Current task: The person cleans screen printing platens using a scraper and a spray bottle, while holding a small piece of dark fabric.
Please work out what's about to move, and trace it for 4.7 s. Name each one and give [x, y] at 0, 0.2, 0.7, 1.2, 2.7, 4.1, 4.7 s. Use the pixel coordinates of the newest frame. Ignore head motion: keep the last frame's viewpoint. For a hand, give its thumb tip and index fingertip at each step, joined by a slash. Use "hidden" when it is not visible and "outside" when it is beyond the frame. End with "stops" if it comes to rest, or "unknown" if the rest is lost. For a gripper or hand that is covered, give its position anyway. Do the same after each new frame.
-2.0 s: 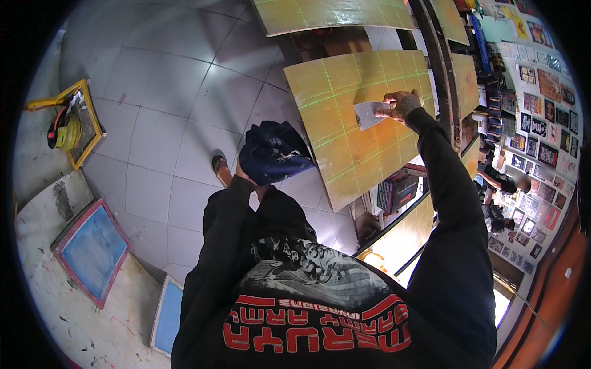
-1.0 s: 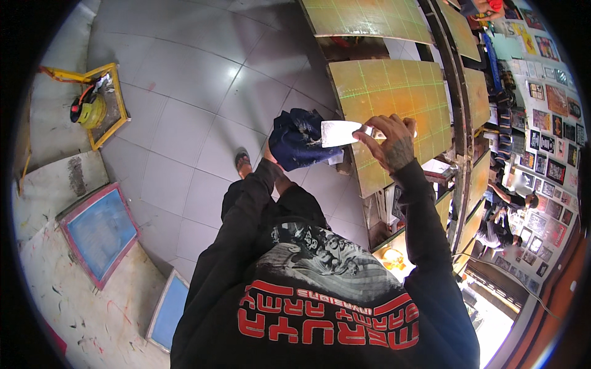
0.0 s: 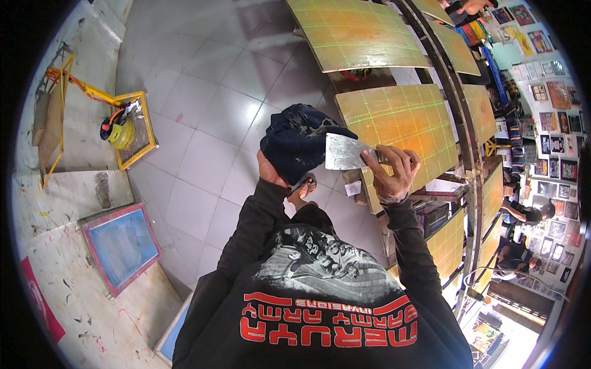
metal scraper with cream handle: [364, 155] [372, 156] [411, 181] [457, 171] [432, 155] [378, 195] [356, 171]
dark navy cloth: [297, 141] [303, 138] [305, 139] [311, 159] [302, 196] [333, 193] [310, 168]
left hand: [268, 133]/[291, 123] [276, 127]/[299, 119] [284, 126]/[300, 112] [288, 153]/[303, 140] [288, 199]/[290, 185] [320, 178]/[333, 184] [286, 157]/[305, 156]
right hand: [374, 162]/[366, 155] [379, 166]/[373, 158] [420, 192]/[417, 182] [458, 171]/[461, 172] [429, 155]/[432, 154] [376, 197]/[385, 191] [369, 175]/[366, 168]

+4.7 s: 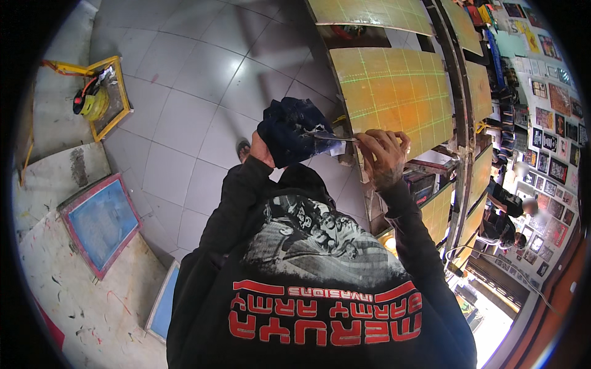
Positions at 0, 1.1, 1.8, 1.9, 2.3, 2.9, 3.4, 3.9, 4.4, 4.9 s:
metal scraper with cream handle: [349, 139] [376, 115] [419, 142] [422, 147] [448, 140] [445, 125] [418, 137] [371, 148] [344, 113] [341, 110]
dark navy cloth: [295, 131] [321, 112] [339, 114] [313, 112] [266, 131] [258, 156] [259, 150] [231, 145] [275, 128] [315, 102]
left hand: [267, 118]/[289, 117] [295, 88]/[321, 84] [308, 94]/[329, 87] [302, 102]/[305, 89] [279, 135]/[264, 117] [266, 157]/[254, 143] [270, 151]/[263, 138] [231, 150]/[224, 135] [258, 125]/[264, 111] [305, 95]/[316, 82]
right hand: [364, 145]/[361, 136] [381, 133]/[379, 114] [425, 153]/[424, 139] [431, 153]/[429, 145] [450, 141]/[453, 140] [444, 128]/[449, 121] [414, 138]/[419, 130] [366, 150]/[373, 146] [348, 125]/[350, 120] [337, 127]/[347, 106]

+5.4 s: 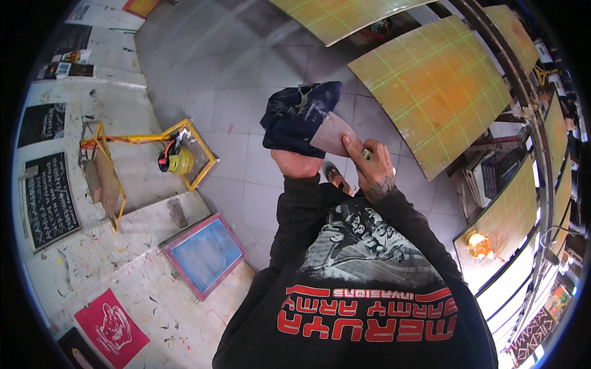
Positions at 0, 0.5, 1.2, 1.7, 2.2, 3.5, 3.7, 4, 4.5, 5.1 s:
metal scraper with cream handle: [345, 143] [441, 191] [431, 165] [409, 112] [356, 87] [451, 160] [455, 148] [446, 145] [437, 150] [430, 160]
dark navy cloth: [297, 118] [278, 120] [285, 139] [278, 150] [284, 150] [353, 170] [368, 176] [378, 174] [390, 170] [388, 169]
left hand: [279, 120]/[291, 103] [254, 124]/[267, 106] [263, 144]/[273, 128] [257, 154]/[265, 136] [265, 151]/[274, 136] [332, 162]/[347, 153] [348, 164]/[359, 156] [358, 162]/[368, 157] [374, 159]/[387, 156] [373, 156]/[387, 153]
right hand: [356, 167]/[345, 141] [442, 192]/[442, 200] [427, 163]/[435, 178] [404, 109]/[418, 123] [353, 85]/[364, 99] [455, 155]/[457, 161] [452, 143]/[469, 136] [444, 144]/[458, 132] [435, 153]/[442, 136] [427, 162]/[433, 145]

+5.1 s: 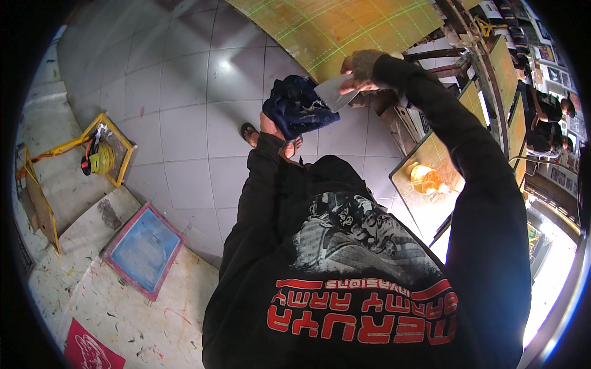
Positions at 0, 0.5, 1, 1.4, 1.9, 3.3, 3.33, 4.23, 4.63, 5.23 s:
metal scraper with cream handle: [347, 88] [353, 80] [297, 129] [326, 139] [316, 95] [302, 16] [306, 12] outside outside outside
dark navy cloth: [297, 107] [268, 130] [262, 121] [209, 112] [152, 83] outside outside outside outside outside
left hand: [277, 95]/[294, 90] [238, 128]/[250, 116] [250, 112]/[265, 91] [176, 120]/[192, 95] [129, 94]/[139, 72] outside outside outside outside outside
right hand: [343, 89]/[350, 72] [355, 91]/[353, 83] [312, 149]/[298, 123] [330, 155]/[332, 125] [313, 123]/[320, 90] [291, 15]/[298, 20] [295, 12]/[302, 18] outside outside outside

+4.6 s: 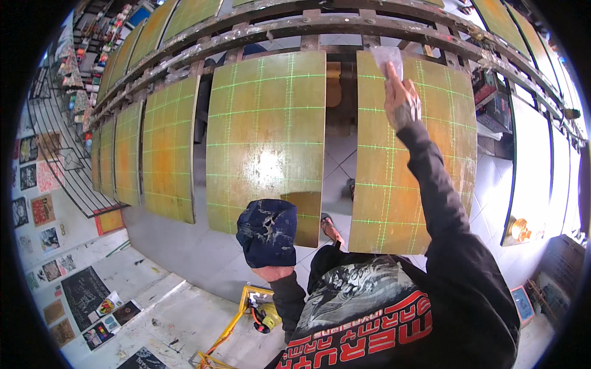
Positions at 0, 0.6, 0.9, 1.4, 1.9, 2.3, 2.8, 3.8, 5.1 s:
metal scraper with cream handle: [391, 70] [333, 252] [373, 251] [430, 256] [451, 260] [455, 225] [446, 105] [408, 278] [449, 271]
dark navy cloth: [268, 232] [277, 211] [253, 226] [259, 238] [316, 219] [322, 215] [309, 257] [348, 268] [365, 334]
left hand: [251, 239]/[254, 220] [259, 223]/[268, 202] [231, 238]/[240, 222] [237, 244]/[243, 228] [289, 225]/[303, 205] [300, 223]/[311, 202] [315, 260]/[306, 244] [348, 270]/[346, 250] [353, 343]/[354, 335]
right hand: [388, 87]/[388, 67] [333, 246]/[326, 244] [378, 247]/[376, 239] [424, 263]/[433, 248] [442, 270]/[448, 254] [445, 240]/[451, 219] [441, 110]/[437, 106] [413, 267]/[395, 265] [452, 263]/[444, 253]

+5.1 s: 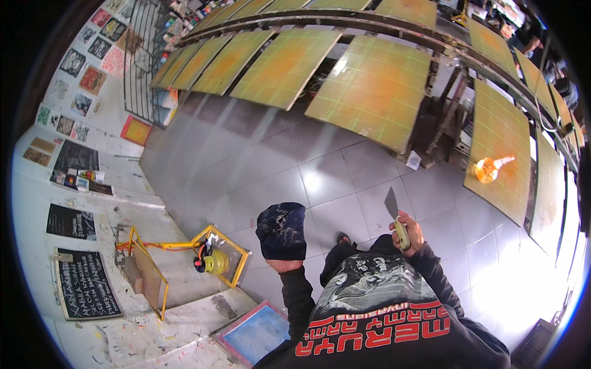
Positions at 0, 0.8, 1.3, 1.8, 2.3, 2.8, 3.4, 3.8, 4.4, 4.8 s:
metal scraper with cream handle: [396, 218] [531, 238] [546, 218] [549, 212] stops
dark navy cloth: [282, 232] [424, 192] [434, 161] [447, 152] [467, 184] [465, 185] [466, 184] [411, 157] [390, 151] [367, 139]
orange spray bottle: [488, 169] [488, 169] [488, 169] [489, 174] [516, 191] [523, 212] [507, 217] [501, 215] [482, 218] [497, 191]
left hand: [265, 237]/[270, 221] [409, 180]/[424, 169] [421, 152]/[431, 142] [434, 144]/[442, 136] [467, 176]/[463, 165] [455, 177]/[463, 167] [456, 174]/[462, 163] [401, 152]/[408, 138] [379, 146]/[386, 134] [356, 136]/[361, 124]
right hand: [402, 218]/[397, 211] [525, 246]/[533, 239] [538, 220]/[553, 220] [469, 186]/[489, 166] [507, 185]/[506, 173] [515, 206]/[510, 201] [502, 203]/[500, 203] [495, 202]/[493, 203] [473, 209]/[474, 203] [486, 187]/[486, 182]

